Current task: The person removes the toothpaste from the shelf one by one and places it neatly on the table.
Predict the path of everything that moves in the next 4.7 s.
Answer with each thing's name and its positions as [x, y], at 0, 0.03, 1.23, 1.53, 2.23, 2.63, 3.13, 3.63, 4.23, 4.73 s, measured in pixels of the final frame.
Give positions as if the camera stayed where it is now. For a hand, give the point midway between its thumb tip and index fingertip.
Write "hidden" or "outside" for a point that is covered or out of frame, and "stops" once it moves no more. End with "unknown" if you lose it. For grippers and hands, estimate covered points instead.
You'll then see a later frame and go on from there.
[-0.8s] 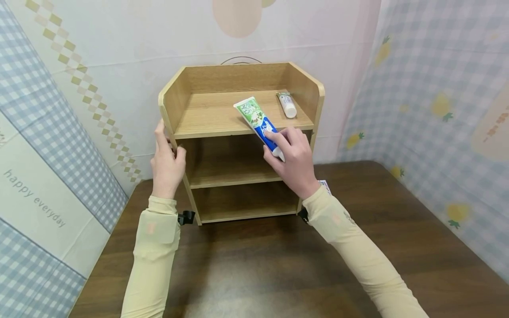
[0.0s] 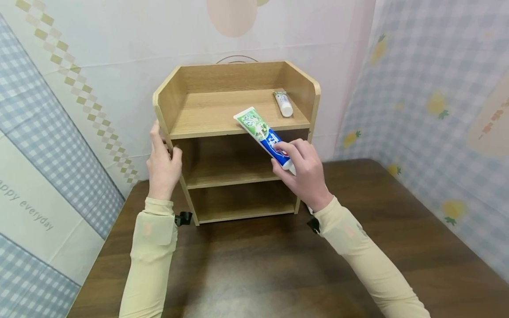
blue and green toothpaste tube: [267, 139] [267, 138] [282, 160] [290, 166] [311, 192] [318, 205] [332, 204] [336, 199] [347, 197] [351, 199]
right hand: [276, 153] [276, 154] [294, 175] [301, 181] [321, 204] [328, 217] [341, 214] [345, 206] [353, 199] [359, 203]

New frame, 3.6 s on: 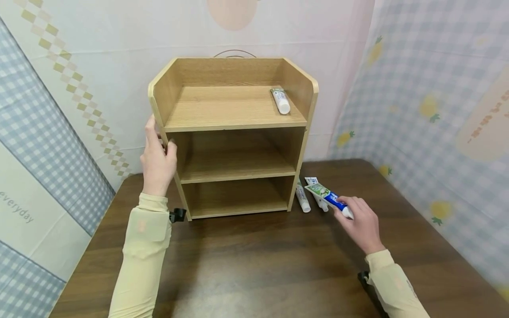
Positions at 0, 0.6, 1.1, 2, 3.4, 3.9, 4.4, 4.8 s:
blue and green toothpaste tube: [330, 198] [340, 195] [343, 197] [337, 189] [335, 191] stops
right hand: [338, 205] [346, 198] [352, 202] [342, 195] [338, 196] [324, 187] [308, 172] [295, 139]

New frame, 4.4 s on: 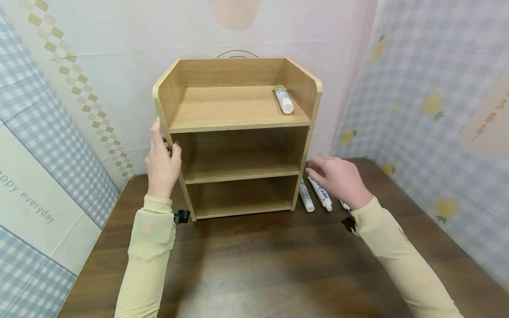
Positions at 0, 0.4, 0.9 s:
right hand: [312, 171] [298, 139] [287, 109]

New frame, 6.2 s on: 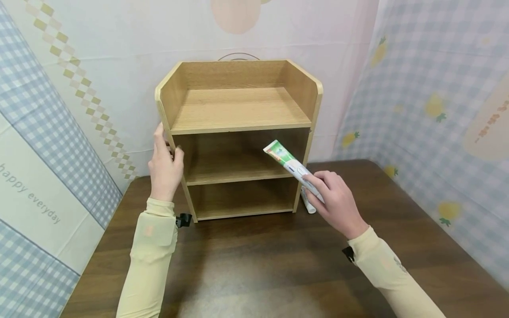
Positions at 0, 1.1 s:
white and green toothpaste tube: [296, 169] [319, 198]
right hand: [308, 183] [331, 211]

